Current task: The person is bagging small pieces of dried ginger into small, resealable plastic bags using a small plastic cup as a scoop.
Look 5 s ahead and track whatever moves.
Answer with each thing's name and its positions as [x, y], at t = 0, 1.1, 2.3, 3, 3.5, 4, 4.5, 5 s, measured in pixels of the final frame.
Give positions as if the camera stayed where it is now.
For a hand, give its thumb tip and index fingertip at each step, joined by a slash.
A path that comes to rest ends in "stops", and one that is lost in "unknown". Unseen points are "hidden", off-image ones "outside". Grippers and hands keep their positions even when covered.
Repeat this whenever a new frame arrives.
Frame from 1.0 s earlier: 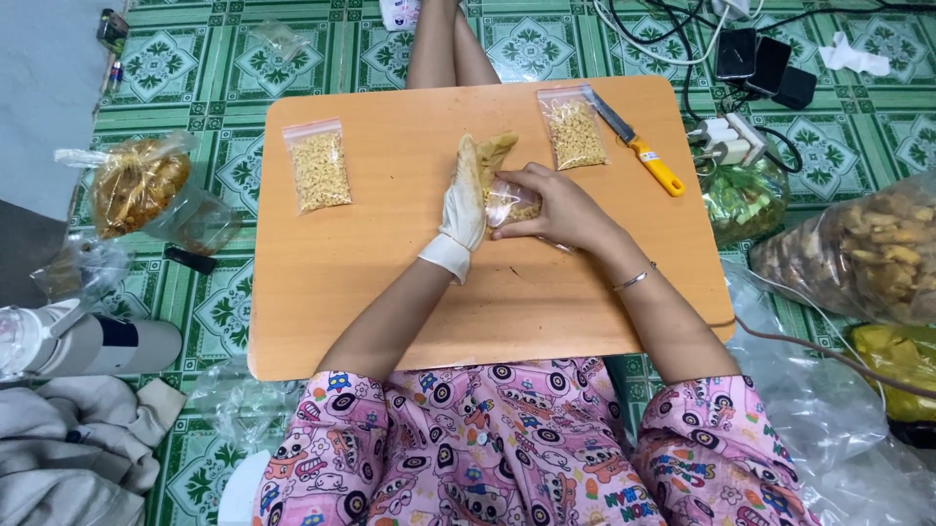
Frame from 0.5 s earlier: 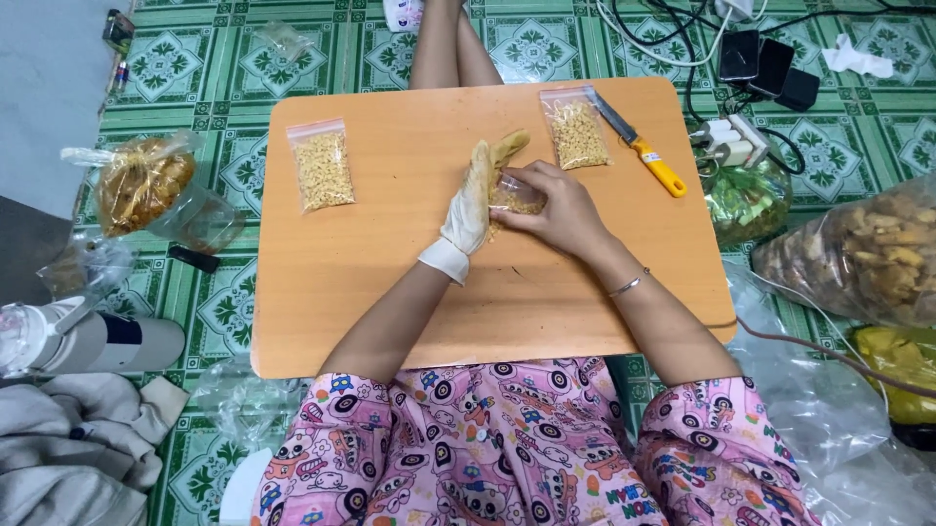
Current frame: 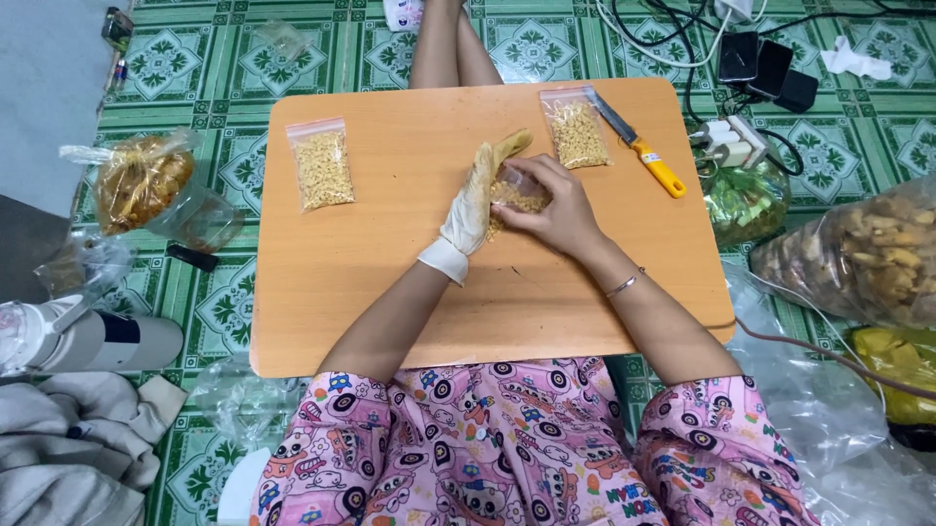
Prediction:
small open clear zip bag: [521, 190] [553, 174] [575, 155] [562, 162] [552, 166] [549, 171] [513, 202] [505, 203]
pile of small dried ginger pieces: [499, 199] [502, 203] hidden [527, 203] [526, 201] [514, 187] [475, 204] [475, 172]
left hand: [491, 159]/[510, 131] [491, 152]/[527, 132] [531, 246]/[530, 195] [534, 210]/[526, 190] [530, 207]/[520, 198] [517, 184]/[516, 179] [452, 124]/[463, 160] [449, 120]/[460, 155]
right hand: [496, 212]/[504, 164] [531, 175]/[537, 138] [573, 149]/[583, 113] [546, 166]/[559, 125] [536, 174]/[549, 133] [531, 170]/[537, 141] [502, 224]/[501, 177] [489, 225]/[496, 177]

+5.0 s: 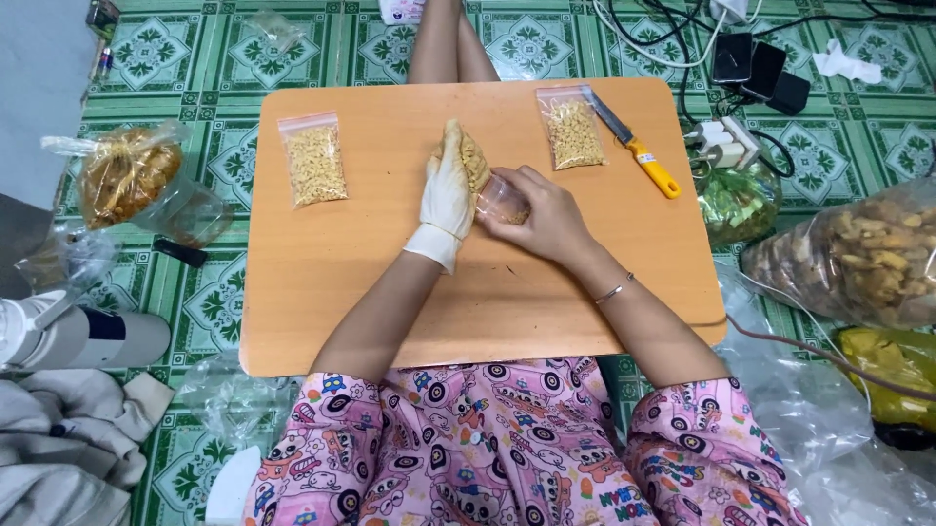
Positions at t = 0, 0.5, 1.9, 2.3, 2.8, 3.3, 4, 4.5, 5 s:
small open clear zip bag: [503, 202] [506, 198] [509, 198] [515, 198] [521, 191] [528, 189] [574, 170] [583, 167] [587, 168]
pile of small dried ginger pieces: [474, 169] [477, 168] [485, 180] [490, 185] [497, 191] [487, 205] [488, 209] hidden hidden
left hand: [448, 116]/[459, 152] [471, 131]/[464, 130] [461, 145]/[493, 137] [474, 147]/[523, 132] [476, 153]/[508, 123] [448, 129]/[504, 124] [504, 171]/[505, 145] [533, 199]/[512, 133] [524, 194]/[529, 144]
right hand: [486, 224]/[495, 175] [485, 219]/[495, 169] [488, 218]/[502, 175] [488, 217]/[502, 173] [494, 206]/[507, 166] [502, 198]/[506, 155] [569, 155]/[598, 112] [569, 155]/[613, 106] [575, 156]/[617, 107]

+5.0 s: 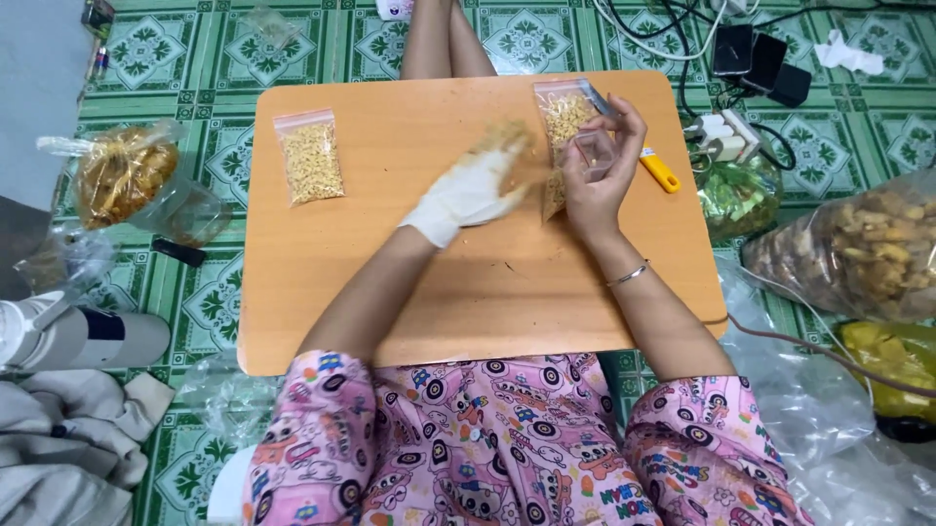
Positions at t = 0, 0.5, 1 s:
left hand: [523, 189]/[527, 138] [505, 191]/[499, 157] [519, 177]/[518, 166]

